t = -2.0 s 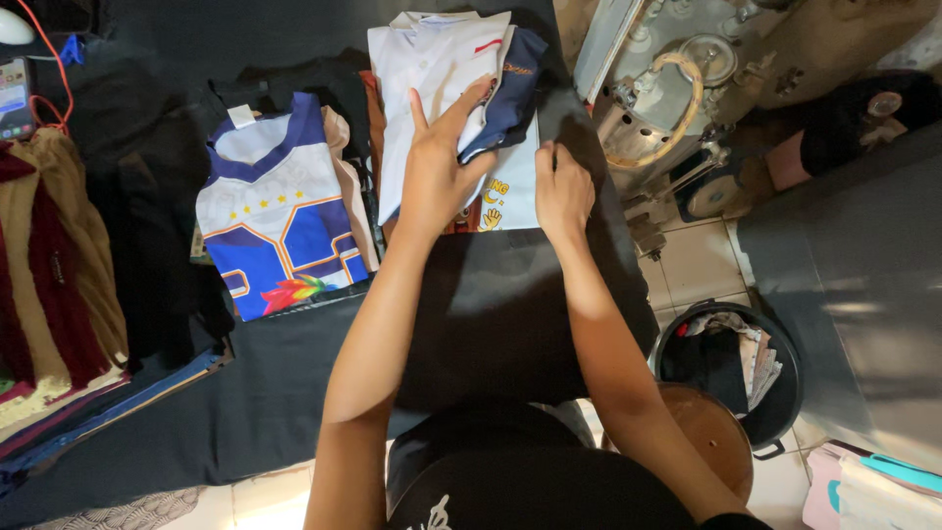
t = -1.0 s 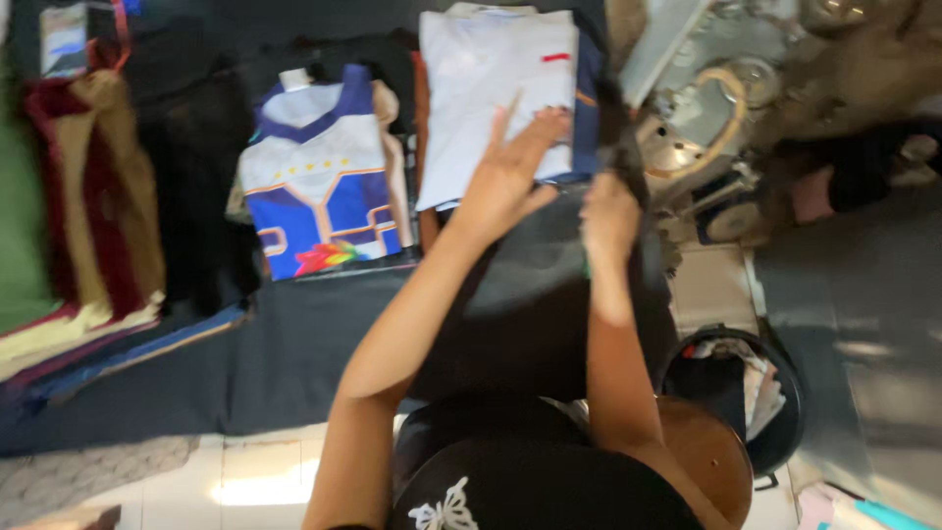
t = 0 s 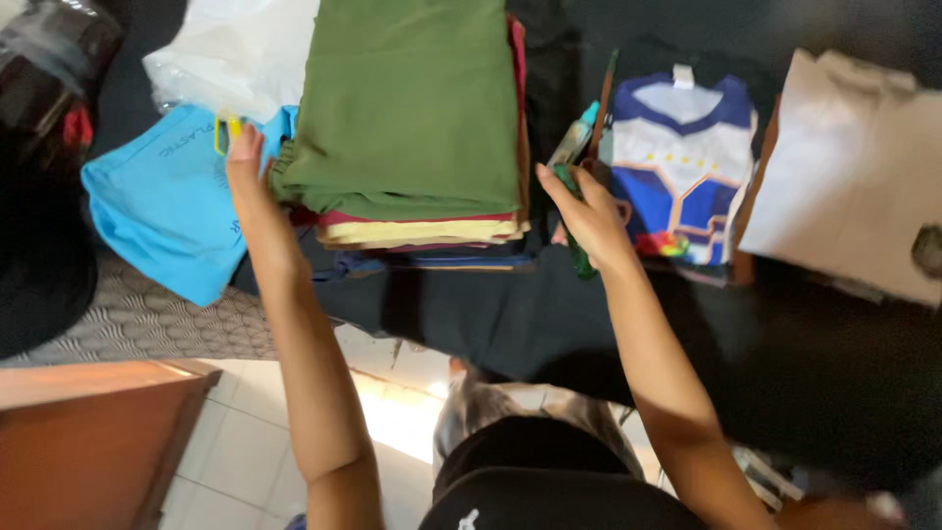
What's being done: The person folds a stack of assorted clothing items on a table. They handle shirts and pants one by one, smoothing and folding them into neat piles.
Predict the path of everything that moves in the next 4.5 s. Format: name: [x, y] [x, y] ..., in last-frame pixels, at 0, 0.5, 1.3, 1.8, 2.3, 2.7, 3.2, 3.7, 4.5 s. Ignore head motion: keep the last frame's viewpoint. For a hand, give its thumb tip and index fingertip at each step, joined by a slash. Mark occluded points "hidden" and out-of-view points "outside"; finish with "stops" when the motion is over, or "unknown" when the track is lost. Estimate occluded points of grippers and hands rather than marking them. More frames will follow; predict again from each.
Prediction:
green spray bottle: [574, 218] [551, 282] [626, 295] [557, 99] [557, 27] [614, 118] hidden hidden [607, 233]
folded green trousers with maroon and yellow garments: [409, 103] [448, 111] [485, 107] [485, 107] [485, 107] [485, 107] [452, 83] [442, 99] [463, 99]
left hand: [237, 144]/[247, 116] [372, 203]/[385, 188] [306, 137]/[304, 100] [502, 197]/[409, 90] [509, 215]/[449, 113] [561, 270]/[555, 146] [428, 100]/[476, 66] [442, 125]/[478, 76] [489, 169]/[501, 133]
right hand: [546, 175]/[546, 180] [540, 239]/[560, 211] [661, 241]/[619, 258] [518, 87]/[557, 115] [528, 11]/[570, 36] [587, 85]/[600, 112] [630, 120]/[608, 170] [576, 150]/[579, 183] [608, 193]/[585, 225]

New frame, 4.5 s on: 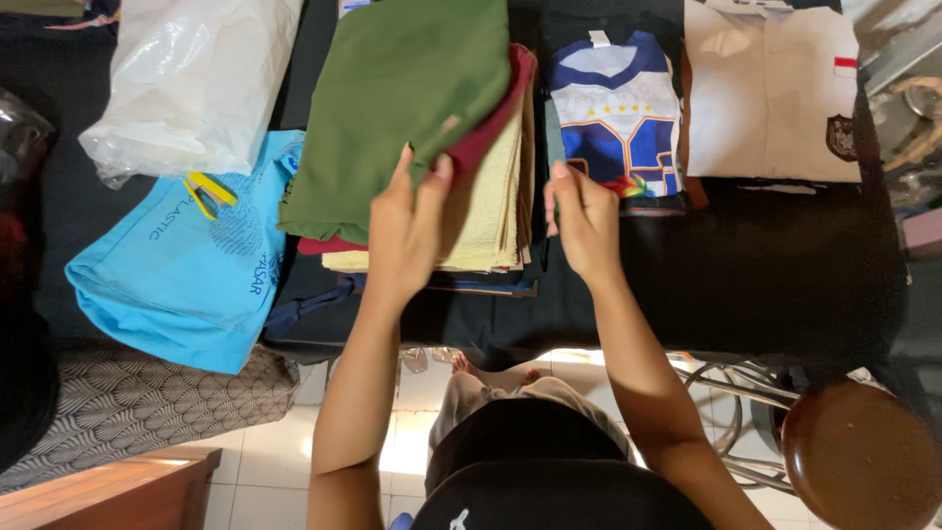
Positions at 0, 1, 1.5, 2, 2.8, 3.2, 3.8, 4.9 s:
green spray bottle: [567, 203] [571, 193] [576, 225] [567, 230] [507, 139] [562, 207] [572, 236] hidden
folded green trousers with maroon and yellow garments: [400, 110] [414, 122] [414, 122] [414, 122] [360, 82] [405, 138] [405, 138] [382, 117]
left hand: [444, 168]/[446, 133] [506, 250]/[497, 161] [493, 277]/[500, 171] [497, 263]/[509, 178] [367, 138]/[348, 77] [511, 250]/[503, 182] [478, 256]/[493, 185] [470, 195]/[437, 121]
right hand: [557, 166]/[544, 201] [568, 133]/[556, 177] [578, 171]/[562, 215] [570, 170]/[553, 213] [482, 116]/[502, 135] [569, 131]/[554, 176] [582, 181]/[560, 219] [514, 149]/[521, 164]

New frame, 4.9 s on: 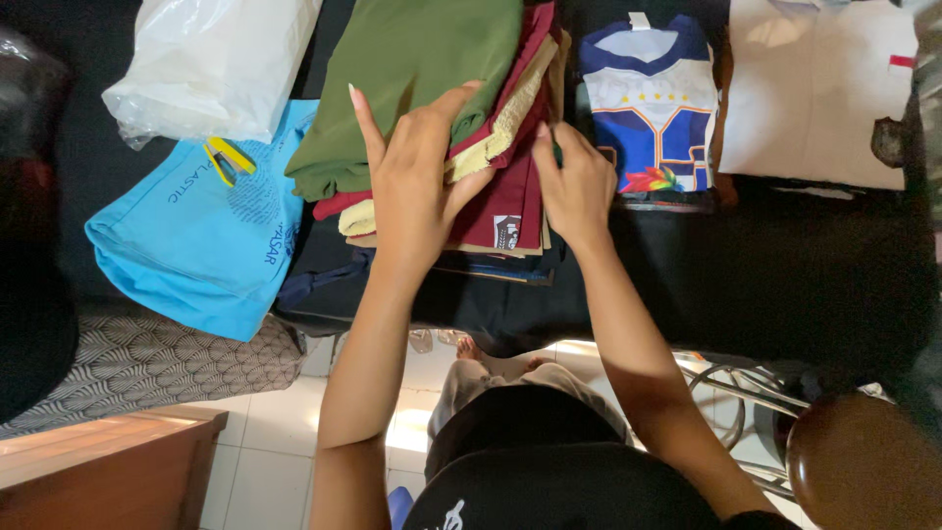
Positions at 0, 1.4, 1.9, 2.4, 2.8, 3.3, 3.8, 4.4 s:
green spray bottle: hidden [708, 158] outside outside [773, 180] [570, 130] [507, 127] [508, 62]
folded green trousers with maroon and yellow garments: [412, 81] [580, 27] outside [820, 15] [856, 29] stops
left hand: [495, 170]/[469, 89] [429, 84]/[447, 70] outside [717, 92]/[669, 77] [772, 219]/[754, 185] [516, 222]/[507, 201] [443, 217]/[445, 200] [493, 216]/[482, 181]
right hand: [543, 130]/[549, 147] [701, 76]/[691, 68] outside [938, 76]/outside [825, 112]/[786, 130] [533, 139]/[549, 82] [489, 135]/[487, 105] [491, 69]/[493, 38]

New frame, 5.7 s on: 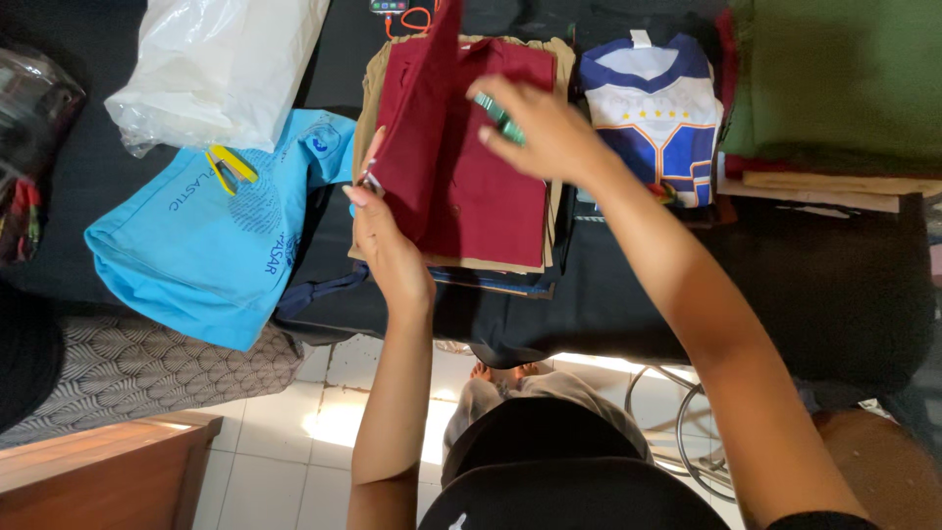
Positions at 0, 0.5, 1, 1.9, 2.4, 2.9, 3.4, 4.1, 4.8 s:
green spray bottle: [500, 118] [599, 167] [576, 193] [520, 157] [599, 215] [574, 185] [508, 164] [525, 147] [565, 227]
folded maroon shirt with tan and other garments: [419, 125] [461, 145] [445, 119] [438, 117] [469, 148] [450, 111] [423, 76] [427, 71] [463, 150]
left hand: [353, 189]/[374, 149] [530, 267]/[510, 179] [463, 190]/[454, 157] [422, 171]/[429, 156] [526, 269]/[539, 204] [461, 178]/[453, 151] [375, 150]/[387, 132] [381, 160]/[397, 150] [521, 282]/[523, 207]
right hand: [485, 133]/[477, 91] [573, 193]/[588, 125] [554, 200]/[560, 160] [511, 169]/[500, 120] [573, 221]/[594, 176] [548, 188]/[569, 142] [493, 169]/[495, 127] [510, 150]/[513, 109] [541, 241]/[569, 186]

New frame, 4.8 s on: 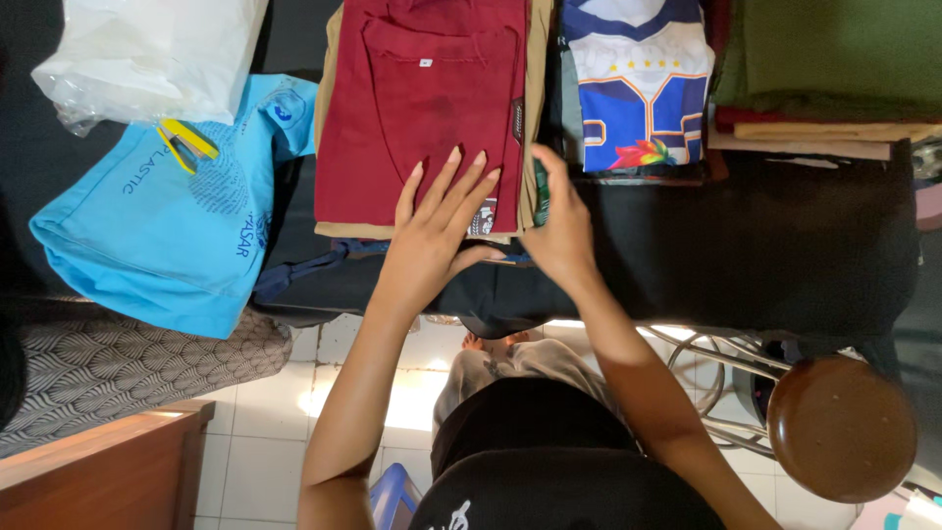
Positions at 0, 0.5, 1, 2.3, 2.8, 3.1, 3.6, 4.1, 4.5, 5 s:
green spray bottle: [540, 191] [551, 190] [470, 133] [560, 177] [550, 186] [511, 162] [505, 122] [550, 172] [553, 179] [545, 179]
folded maroon shirt with tan and other garments: [424, 115] [405, 99] [365, 47] [410, 114] [406, 98] [396, 63] [388, 62] [404, 113] stops
left hand: [499, 252]/[493, 172] [464, 181]/[454, 129] [372, 115]/[357, 82] [488, 236]/[497, 162] [462, 199]/[474, 137] [432, 127]/[421, 77] [427, 118]/[414, 67] [472, 224]/[486, 159] [454, 212]/[484, 153] [463, 205]/[483, 142]
right hand: [517, 207]/[541, 146] [521, 188]/[555, 140] [459, 146]/[458, 100] [533, 177]/[559, 133] [524, 181]/[548, 140] [496, 157]/[511, 124] [488, 119]/[500, 79] [530, 177]/[545, 135] [528, 178]/[546, 138] [523, 182]/[539, 138]

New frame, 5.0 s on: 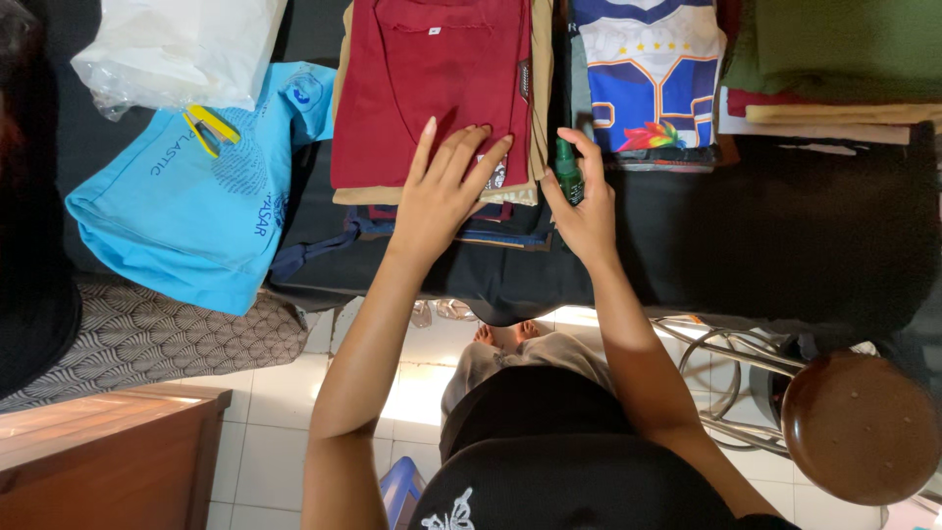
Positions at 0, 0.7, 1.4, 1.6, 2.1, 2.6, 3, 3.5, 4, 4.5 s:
green spray bottle: [568, 172] [503, 156] [556, 159] [511, 164] [552, 145] [584, 164] [587, 169] [566, 167] [561, 174] [572, 176]
folded maroon shirt with tan and other garments: [433, 91] [398, 50] [417, 68] [406, 46] [427, 85] [442, 95] [442, 95] [442, 95] [428, 85] [428, 88]
left hand: [484, 194]/[509, 130] [454, 117]/[439, 57] [466, 148]/[471, 84] [437, 108]/[431, 56] [486, 179]/[492, 125] [482, 225]/[512, 158] [496, 219]/[511, 155] [491, 205]/[505, 147] [482, 187]/[478, 136] [471, 218]/[498, 144]
right hand: [546, 174]/[564, 130] [490, 153]/[495, 121] [535, 153]/[560, 117] [495, 155]/[509, 124] [538, 143]/[556, 105] [560, 156]/[586, 125] [564, 159]/[588, 125] [548, 165]/[567, 135] [539, 168]/[566, 134] [548, 162]/[576, 129]

